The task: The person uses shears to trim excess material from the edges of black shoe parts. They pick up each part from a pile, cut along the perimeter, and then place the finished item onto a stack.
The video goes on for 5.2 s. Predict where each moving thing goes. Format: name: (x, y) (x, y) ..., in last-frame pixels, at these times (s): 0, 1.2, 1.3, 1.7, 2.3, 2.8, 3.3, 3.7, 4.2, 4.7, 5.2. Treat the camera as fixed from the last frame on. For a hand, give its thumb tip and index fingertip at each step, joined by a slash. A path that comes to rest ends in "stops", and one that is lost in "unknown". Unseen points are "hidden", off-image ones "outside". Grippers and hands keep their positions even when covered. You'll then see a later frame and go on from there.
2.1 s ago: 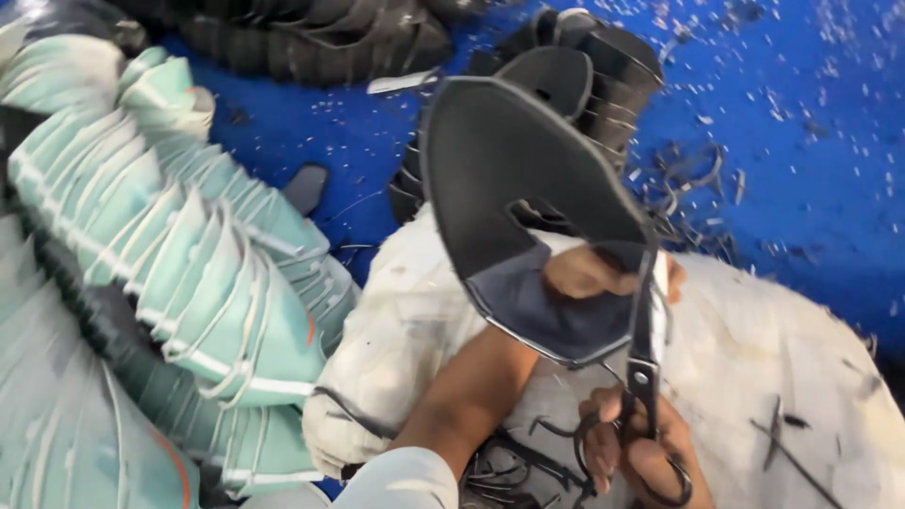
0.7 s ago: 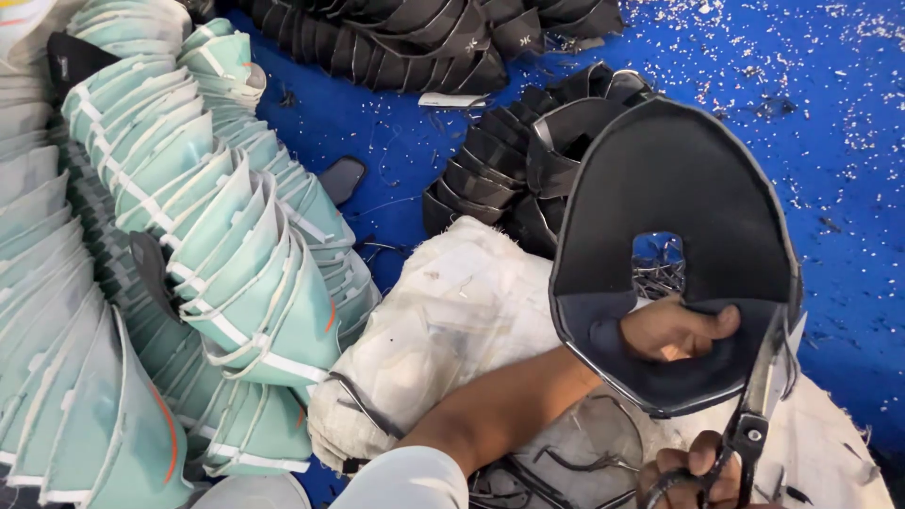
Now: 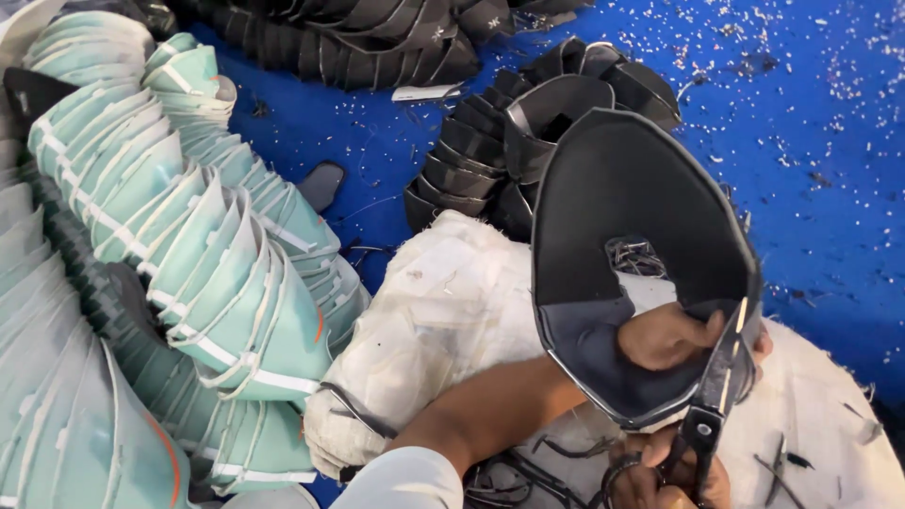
black-handled metal shears: (703, 427) (689, 403) (694, 403) (689, 421) (701, 411) (708, 405) (666, 410) (675, 385) (653, 385) (707, 379) (743, 379)
black shoe upper with grey trim: (643, 266) (594, 243) (591, 242) (588, 240) (640, 247) (618, 240) (581, 213) (548, 220) (530, 223) (627, 224) (662, 223)
left hand: (722, 324)/(751, 344) (676, 307)/(695, 295) (675, 305)/(693, 305) (671, 297)/(694, 301) (700, 319)/(725, 353) (688, 307)/(716, 284) (663, 256)/(648, 274) (642, 251)/(637, 257) (628, 237)/(625, 243) (685, 263)/(695, 247) (720, 275)/(713, 285)
right hand: (669, 490)/(659, 454) (721, 482)/(637, 439) (711, 485)/(647, 444) outside/(630, 452) (656, 464)/(646, 437) (698, 476)/(660, 440) (672, 496)/(610, 435) (699, 457)/(633, 425) (699, 462)/(597, 416) (712, 399)/(679, 410) (688, 229)/(737, 268)

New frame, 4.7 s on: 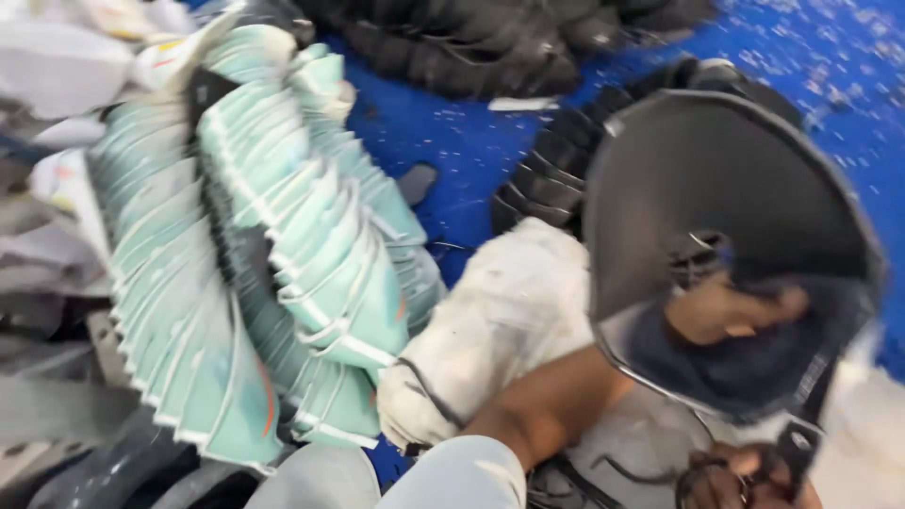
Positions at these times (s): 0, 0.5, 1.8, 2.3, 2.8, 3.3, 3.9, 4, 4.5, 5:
black-handled metal shears: (799, 440) (846, 449) (781, 489) outside outside outside (782, 483) (764, 486) (798, 484) (822, 488)
black shoe upper with grey trim: (728, 254) (770, 259) (684, 263) (841, 425) (810, 403) (857, 432) (782, 303) (786, 304) (820, 331) (840, 355)
left hand: (795, 306)/(808, 289) (836, 326)/(824, 335) (749, 374)/(772, 384) (763, 308)/(798, 270) (735, 313)/(859, 297) (875, 487)/outside (838, 368)/(807, 272) (842, 370)/(808, 277) (846, 408)/(852, 313) (845, 438)/(880, 358)
right hand: (802, 463)/(759, 466) (799, 270)/(856, 321) outside outside outside outside/(874, 485) outside/(720, 436) (718, 504)/(713, 435) (736, 501)/(737, 443) (742, 508)/(759, 452)

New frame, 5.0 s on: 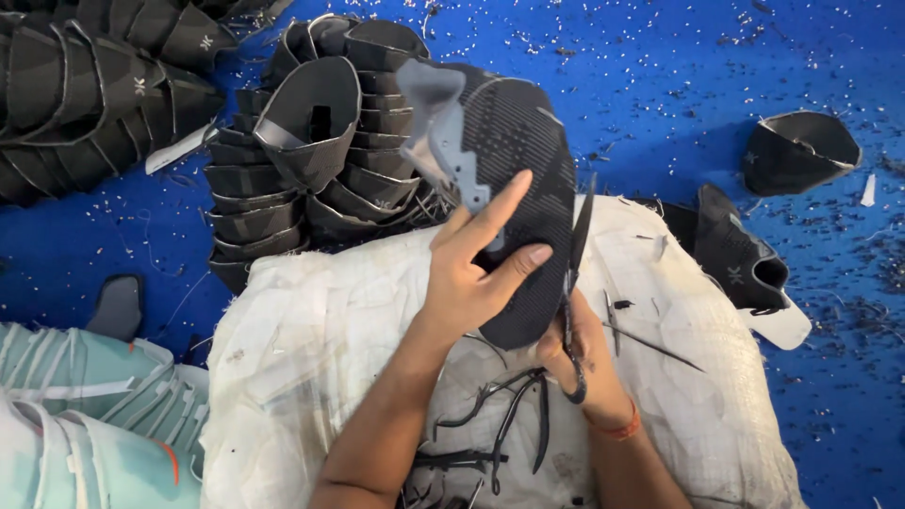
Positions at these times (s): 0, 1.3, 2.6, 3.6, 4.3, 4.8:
black-handled metal shears: (571, 283) (574, 276) (542, 286) (656, 262) (572, 291) (579, 282)
black shoe upper with grey trim: (502, 191) (482, 195) (386, 178) (558, 238) (511, 221) (500, 222)
left hand: (544, 247)/(519, 176) (543, 231)/(469, 136) (492, 216)/(411, 146) (585, 300)/(579, 222) (537, 234)/(489, 172) (526, 236)/(485, 170)
right hand: (537, 341)/(532, 287) (526, 325)/(530, 288) (509, 349)/(510, 320) (557, 304)/(575, 258) (531, 351)/(529, 298) (523, 330)/(535, 299)

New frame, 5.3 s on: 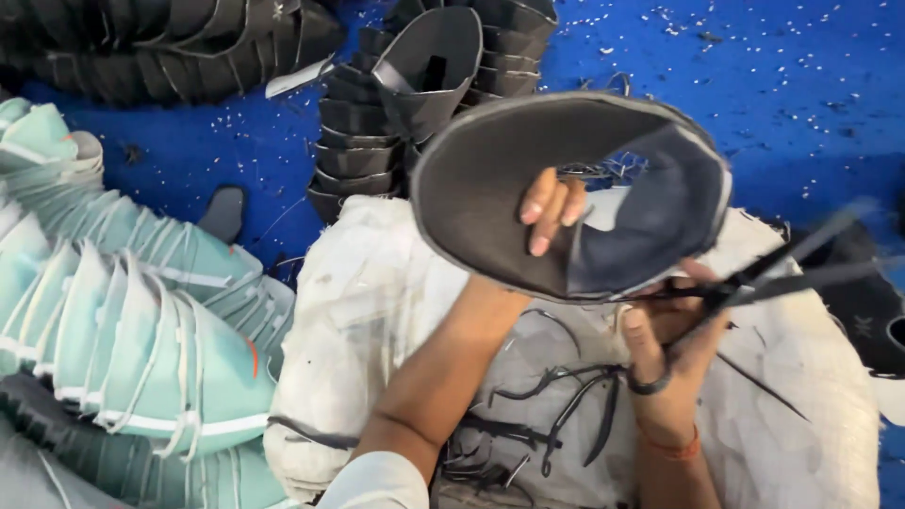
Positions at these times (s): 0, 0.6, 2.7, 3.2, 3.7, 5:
black-handled metal shears: (728, 293) (808, 301) (654, 229) (823, 373) (869, 384) hidden
black shoe upper with grey trim: (568, 195) (543, 201) hidden (421, 73) stops
black shoe upper with grey trim: (863, 300) (863, 300) (863, 300) (863, 300) (880, 199) hidden
left hand: (499, 165)/(527, 184) (501, 149)/(528, 177) (466, 175)/(477, 173) (806, 248)/(857, 238) (818, 243)/(817, 207) (672, 245)/(663, 231)
right hand: (628, 313)/(687, 267) (722, 295)/(761, 268) (609, 251)/(639, 229) (774, 334)/(811, 323) (806, 347)/(833, 333) (553, 418)/(517, 403)

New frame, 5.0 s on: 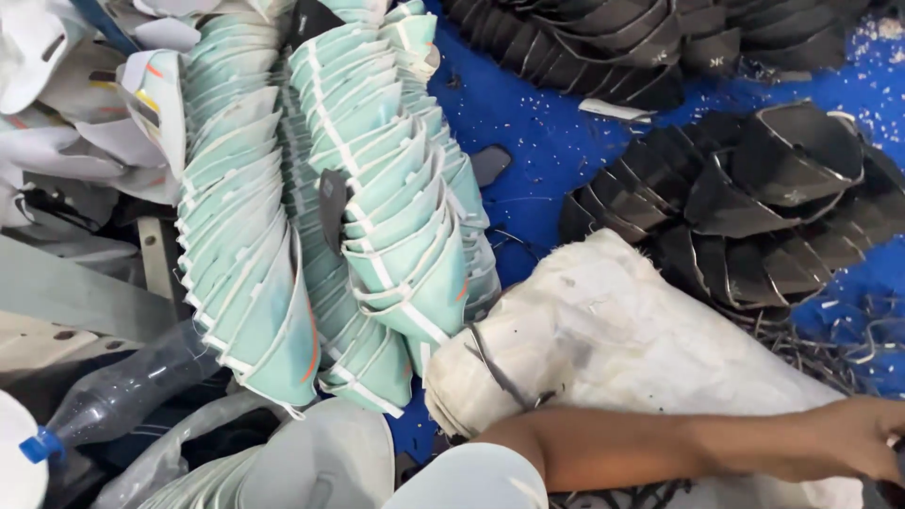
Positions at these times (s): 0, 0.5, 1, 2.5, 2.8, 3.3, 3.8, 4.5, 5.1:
black-handled metal shears: hidden hidden (692, 506) (717, 508) (694, 490) outside outside outside outside
black shoe upper with grey trim: hidden (816, 484) (684, 318) (851, 395) (831, 380) (835, 399) (821, 411) (795, 395) (855, 418)
left hand: outside (792, 313)/(823, 307) (752, 265)/(768, 246) (862, 366)/outside (848, 345)/(889, 376) (850, 436)/(870, 432) (804, 393)/(856, 374) (826, 437)/(819, 446) (827, 401)/(871, 430)
right hand: outside/(641, 484) outside outside/(626, 504) outside/(670, 503) outside/(652, 506) outside outside outside outside

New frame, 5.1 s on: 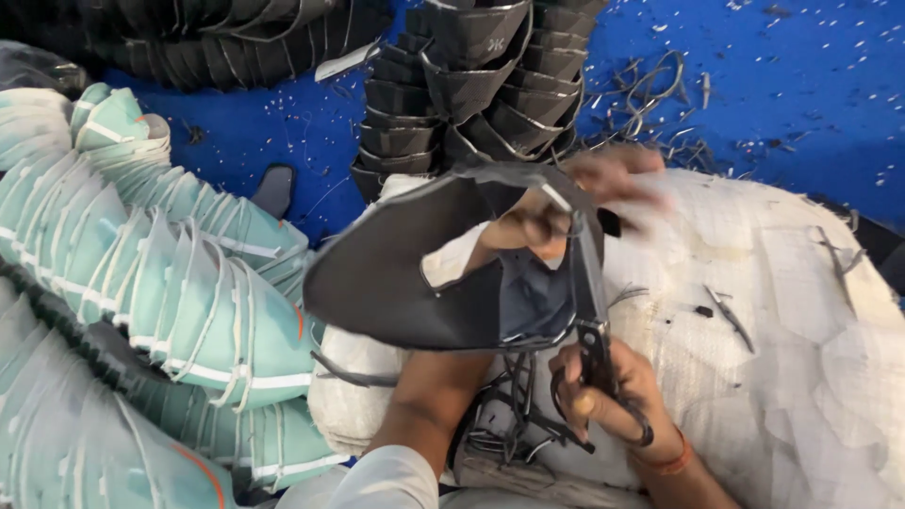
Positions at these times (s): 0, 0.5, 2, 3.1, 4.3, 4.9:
black-handled metal shears: (593, 336) (573, 348) (593, 367) (601, 390) (675, 376) (721, 294)
black shoe upper with grey trim: (460, 260) (419, 254) (442, 247) (455, 232) (530, 199) (565, 211)
left hand: (529, 223)/(583, 215) (541, 223)/(566, 227) (533, 216)/(556, 223) (533, 222)/(571, 221) (595, 229)/(613, 255) (611, 225)/(615, 197)
right hand: (574, 404)/(569, 376) (632, 406)/(546, 369) (655, 439)/(573, 404) (697, 441)/(565, 434) (706, 474)/(617, 391) (676, 355)/(652, 296)

